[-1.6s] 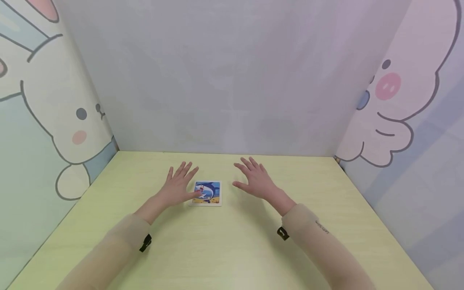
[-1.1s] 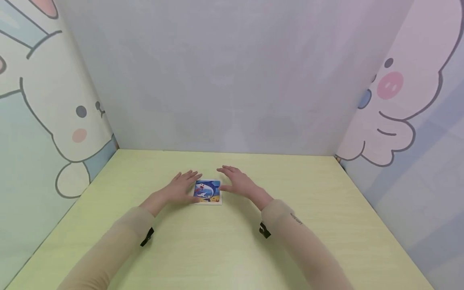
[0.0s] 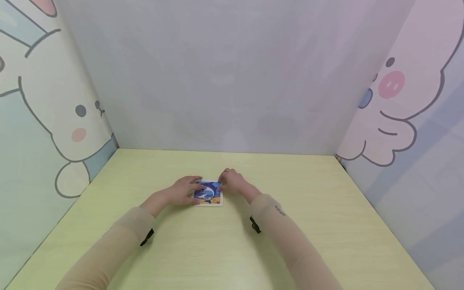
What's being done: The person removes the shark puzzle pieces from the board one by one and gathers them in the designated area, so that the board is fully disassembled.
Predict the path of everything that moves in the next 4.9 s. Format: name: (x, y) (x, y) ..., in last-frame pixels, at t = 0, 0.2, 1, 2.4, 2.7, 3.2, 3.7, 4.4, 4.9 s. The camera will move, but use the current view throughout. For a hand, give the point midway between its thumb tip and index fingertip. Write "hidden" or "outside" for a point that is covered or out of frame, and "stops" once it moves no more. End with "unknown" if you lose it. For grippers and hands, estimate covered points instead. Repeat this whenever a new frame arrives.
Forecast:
light blue corner puzzle piece: (217, 185) (217, 185) (216, 183) (250, 176) (259, 177) (268, 180) stops
right hand: (217, 188) (217, 188) (219, 183) (253, 174) (262, 176) (272, 179) (272, 179) (261, 171) (246, 168)

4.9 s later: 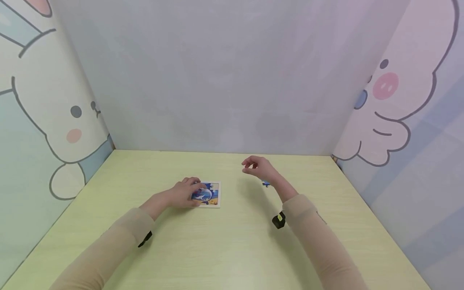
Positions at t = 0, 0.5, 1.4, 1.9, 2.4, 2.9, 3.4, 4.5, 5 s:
dark blue edge puzzle piece: (208, 186) (208, 186) (208, 186) (206, 186) (205, 186) (206, 185) (206, 184) (214, 181) (226, 179)
right hand: (243, 169) (224, 173) (207, 188) (209, 190) (209, 190) (210, 190) (210, 190) (218, 181) (229, 179)

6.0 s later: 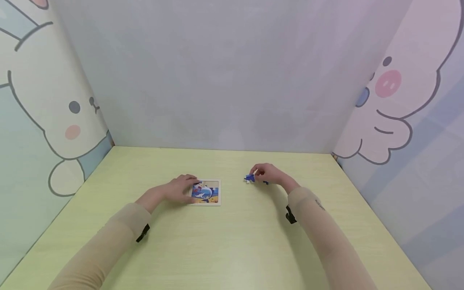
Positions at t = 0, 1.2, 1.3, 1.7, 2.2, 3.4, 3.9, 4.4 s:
right hand: (253, 178) (252, 174) (250, 173) (241, 171) (222, 172) (200, 187) stops

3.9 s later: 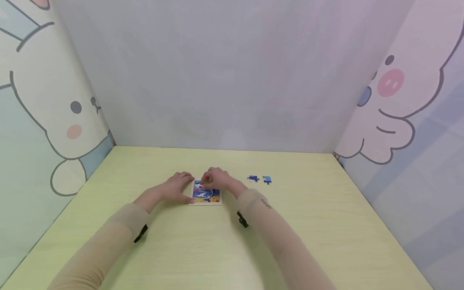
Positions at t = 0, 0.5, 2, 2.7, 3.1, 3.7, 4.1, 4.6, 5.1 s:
blue and white corner puzzle piece: (199, 184) (198, 184) (200, 182) (204, 177) (212, 174) (232, 174) (237, 176) stops
right hand: (200, 188) (199, 188) (201, 182) (205, 176) (213, 173) (232, 173) (238, 174) stops

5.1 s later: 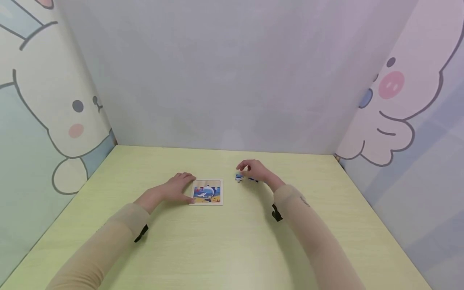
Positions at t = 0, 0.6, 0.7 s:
right hand: (238, 173) (227, 180) (224, 181)

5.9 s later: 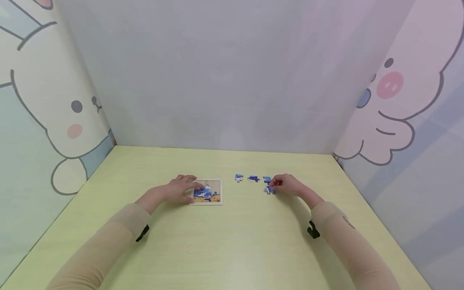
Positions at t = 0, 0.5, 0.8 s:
right hand: (274, 189) (270, 186) (264, 182)

